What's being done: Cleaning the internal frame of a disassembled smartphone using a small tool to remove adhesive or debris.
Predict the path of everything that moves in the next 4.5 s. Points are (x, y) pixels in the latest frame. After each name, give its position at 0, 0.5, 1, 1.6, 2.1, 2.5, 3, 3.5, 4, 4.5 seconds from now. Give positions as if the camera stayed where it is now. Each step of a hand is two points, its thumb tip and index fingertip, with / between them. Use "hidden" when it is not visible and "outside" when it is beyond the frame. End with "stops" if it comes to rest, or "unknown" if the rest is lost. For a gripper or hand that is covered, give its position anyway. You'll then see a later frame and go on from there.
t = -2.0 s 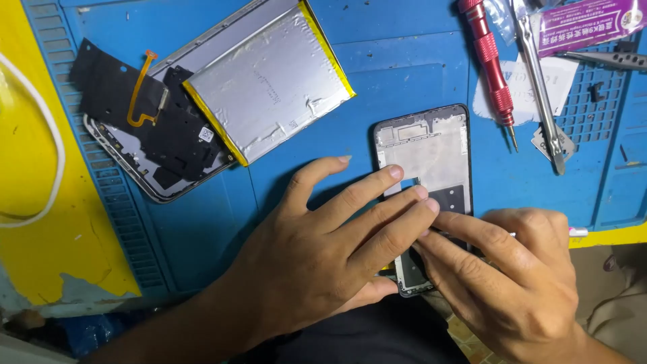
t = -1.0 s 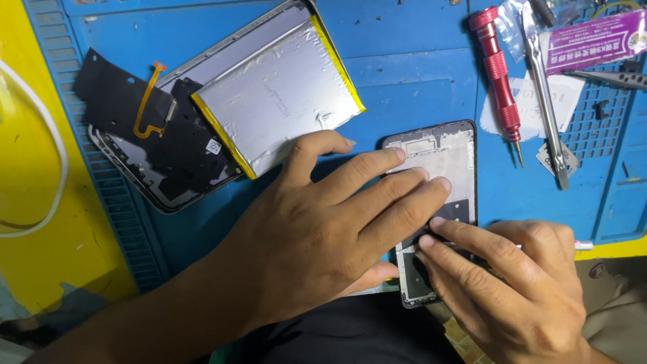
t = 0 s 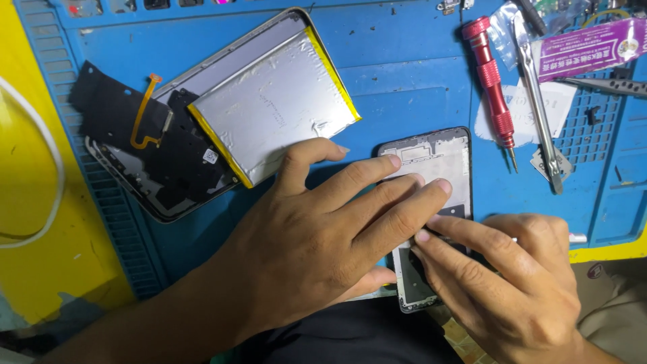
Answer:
smartphone internal frame: (431, 216) (430, 217) (429, 218) (430, 218) (427, 215) (425, 214) (425, 213) (425, 213) (428, 215) (408, 208)
thin silver precision knife: (505, 240) (504, 230) (503, 222) (504, 214) (501, 204) (504, 194) (504, 188) (499, 180) (511, 189) (592, 304)
left hand: (388, 277)/(436, 192) (393, 277)/(438, 186) (392, 280)/(438, 184) (409, 183)/(454, 139) (411, 178)/(453, 138) (412, 170)/(453, 138) (409, 161)/(463, 114) (405, 173)/(468, 109) (383, 220)/(475, 106) (477, 285)/(484, 286)
right hand: (425, 248)/(422, 232) (425, 238)/(421, 224) (425, 229)/(420, 215) (425, 225)/(421, 207) (422, 217)/(424, 202) (422, 201)/(423, 192) (426, 206)/(420, 188) (422, 191)/(420, 179) (447, 197)/(448, 174) (576, 247)/(548, 223)

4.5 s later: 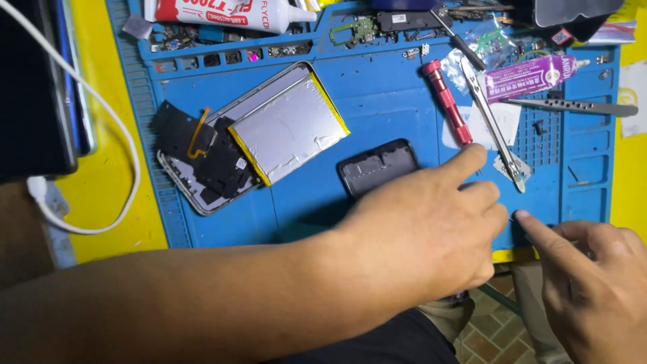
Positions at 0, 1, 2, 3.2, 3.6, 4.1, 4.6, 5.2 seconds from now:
smartphone internal frame: (394, 197) (372, 182) (366, 180) stops
thin silver precision knife: (569, 286) (464, 235) (464, 225) (461, 220) (461, 219) (462, 214) (462, 207) (457, 211)
left hand: (451, 256)/(461, 261) (385, 184)/(349, 91) (376, 185)/(341, 94) (377, 191)/(350, 93) (379, 186)/(347, 92) (382, 186)/(349, 92) stops
right hand: (553, 238)/(523, 214) (405, 237)/(405, 229) (401, 228)/(401, 217) (405, 221)/(402, 217) (405, 221)/(402, 216) (406, 216)/(400, 209) (403, 212)/(399, 202) (405, 216)/(400, 207)

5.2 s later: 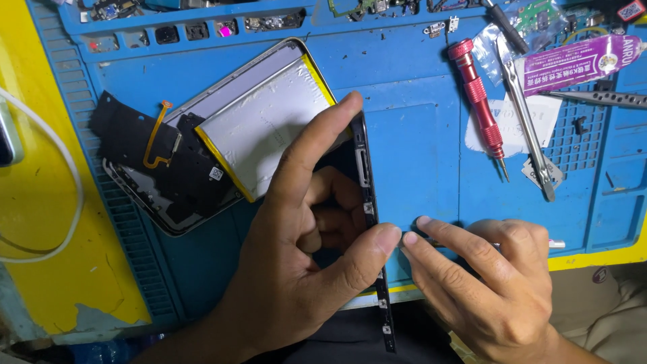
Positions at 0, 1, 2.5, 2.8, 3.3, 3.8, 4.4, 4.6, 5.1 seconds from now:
smartphone internal frame: (374, 220) (373, 221) (375, 222) (374, 258) (377, 263) (376, 264) stops
thin silver precision knife: (477, 245) (481, 239) (484, 207) (484, 241) (480, 243) (477, 232) (476, 224) (478, 228) (476, 221)
left hand: (390, 235)/(351, 104) (388, 232)/(351, 105) (386, 238)/(351, 112) (382, 279)/(353, 147) (385, 279)/(360, 163) (385, 279)/(361, 167) (381, 279)/(357, 164) stops
right hand: (413, 246)/(408, 236) (408, 237)/(407, 228) (407, 215)/(404, 197) (412, 254)/(408, 232) (405, 247)/(404, 235) (406, 238)/(403, 225) (401, 232)/(399, 216) (406, 235)/(401, 221) (407, 227)/(403, 212)

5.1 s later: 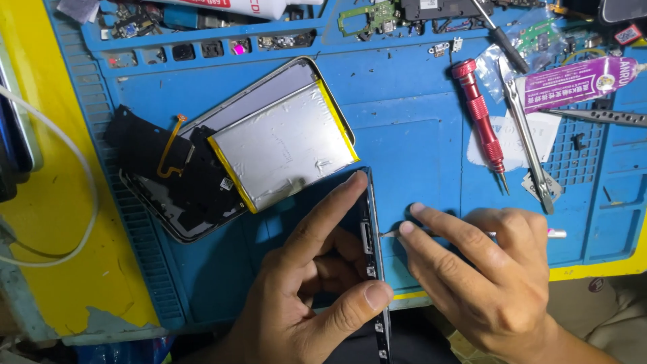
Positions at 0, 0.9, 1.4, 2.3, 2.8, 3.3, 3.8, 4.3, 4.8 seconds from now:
smartphone internal frame: (375, 273) (374, 273) (373, 269) (373, 256) (374, 254) (375, 249) (374, 249) (373, 247) (376, 253)
thin silver precision knife: (475, 235) (475, 228) (477, 212) (475, 204) (475, 173) (476, 178) (477, 169) (475, 156) (493, 208)
left hand: (381, 291)/(361, 178) (381, 292)/(362, 182) (380, 293)/(361, 184) (385, 296)/(369, 187) (390, 298)/(370, 186) (396, 295)/(373, 187) (395, 299)/(370, 190) (395, 296)/(370, 190) (396, 301)/(367, 188)
right hand: (409, 238)/(404, 224) (407, 236)/(402, 219) (406, 225)/(402, 204) (404, 215)/(402, 198) (400, 191)/(397, 171) (403, 198)/(398, 175) (402, 187)/(398, 168) (403, 170)/(399, 153) (423, 222)/(416, 205)

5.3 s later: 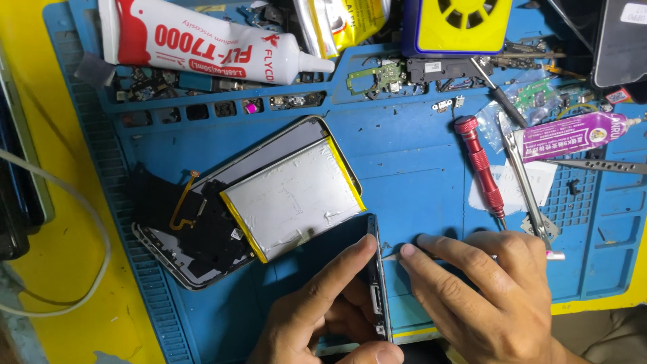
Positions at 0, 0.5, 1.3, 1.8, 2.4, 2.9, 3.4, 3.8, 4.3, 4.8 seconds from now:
smartphone internal frame: (381, 306) (381, 306) (381, 308) (389, 331) (389, 341) stops
thin silver precision knife: (477, 257) (473, 224) (477, 218) (496, 326) (481, 350) (482, 346) (480, 347) (479, 348) (482, 348) (483, 351)
left hand: (398, 353)/(375, 242) (400, 356)/(374, 244) (396, 352)/(372, 244) (397, 350)/(369, 236) (398, 357)/(362, 233) (399, 358)/(365, 233) (395, 354)/(362, 231) (397, 353)/(364, 231) stops
right hand: (413, 266)/(407, 250) (404, 235)/(400, 213) (406, 223)/(402, 208) (433, 332)/(430, 312) (421, 341)/(418, 335) (417, 330)/(416, 323) (424, 347)/(419, 334) (422, 346)/(418, 334) (423, 332)/(418, 329) (423, 339)/(418, 334)

